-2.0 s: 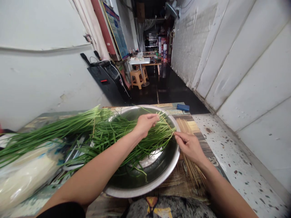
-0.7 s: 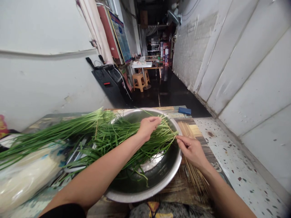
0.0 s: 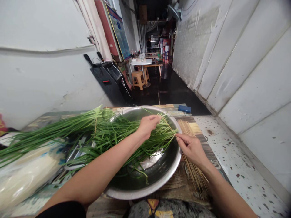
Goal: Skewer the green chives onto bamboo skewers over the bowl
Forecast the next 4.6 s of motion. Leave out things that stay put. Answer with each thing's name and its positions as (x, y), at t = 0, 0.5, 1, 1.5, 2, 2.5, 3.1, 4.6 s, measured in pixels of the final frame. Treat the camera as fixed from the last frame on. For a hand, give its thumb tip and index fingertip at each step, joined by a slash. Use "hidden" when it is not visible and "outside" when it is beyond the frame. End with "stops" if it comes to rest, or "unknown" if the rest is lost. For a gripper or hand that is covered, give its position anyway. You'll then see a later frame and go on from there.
left hand: (163, 118)/(162, 119) (163, 118)/(162, 119) (169, 125)/(168, 124) (161, 117)/(162, 116) (163, 121)/(166, 119) stops

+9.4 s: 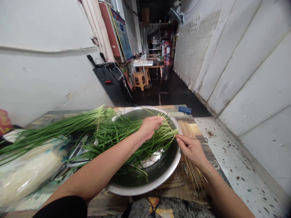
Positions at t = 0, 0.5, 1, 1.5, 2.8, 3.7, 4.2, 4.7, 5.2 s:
bamboo skewer: (174, 132) (175, 132) (174, 132) (177, 133) (181, 143) (178, 138) stops
small bunch of green chives: (163, 138) (164, 138) (163, 138) (166, 138) (170, 144) (166, 140) stops
left hand: (164, 119)/(165, 120) (165, 118)/(165, 119) (166, 121)/(166, 122) (165, 128)/(164, 127) (164, 140)/(161, 138) (162, 135)/(163, 134) (163, 127)/(164, 125) (164, 124)/(166, 124) (164, 125)/(165, 124)
right hand: (178, 139)/(173, 137) (178, 139)/(173, 136) (178, 138)/(173, 135) (180, 138)/(175, 137) (184, 146)/(183, 150) (181, 142)/(177, 144) stops

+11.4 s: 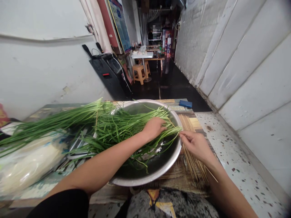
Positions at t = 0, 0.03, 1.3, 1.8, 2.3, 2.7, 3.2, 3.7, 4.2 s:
left hand: (166, 129)/(165, 128) (166, 129)/(166, 128) (163, 118)/(165, 121) (163, 119)/(165, 120) (163, 119)/(165, 118) (163, 119)/(165, 118) (164, 120)/(167, 120) (165, 125)/(166, 125) (165, 131)/(164, 132)

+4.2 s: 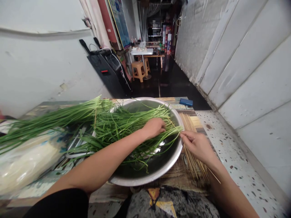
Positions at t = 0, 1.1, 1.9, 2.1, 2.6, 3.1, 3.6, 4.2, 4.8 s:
left hand: (165, 130)/(164, 130) (163, 117)/(162, 119) (164, 116)/(165, 115) (165, 116)/(165, 115) (165, 116)/(165, 114) (165, 116)/(164, 114) (168, 120)/(169, 118) (165, 130)/(166, 130) (167, 126)/(168, 126)

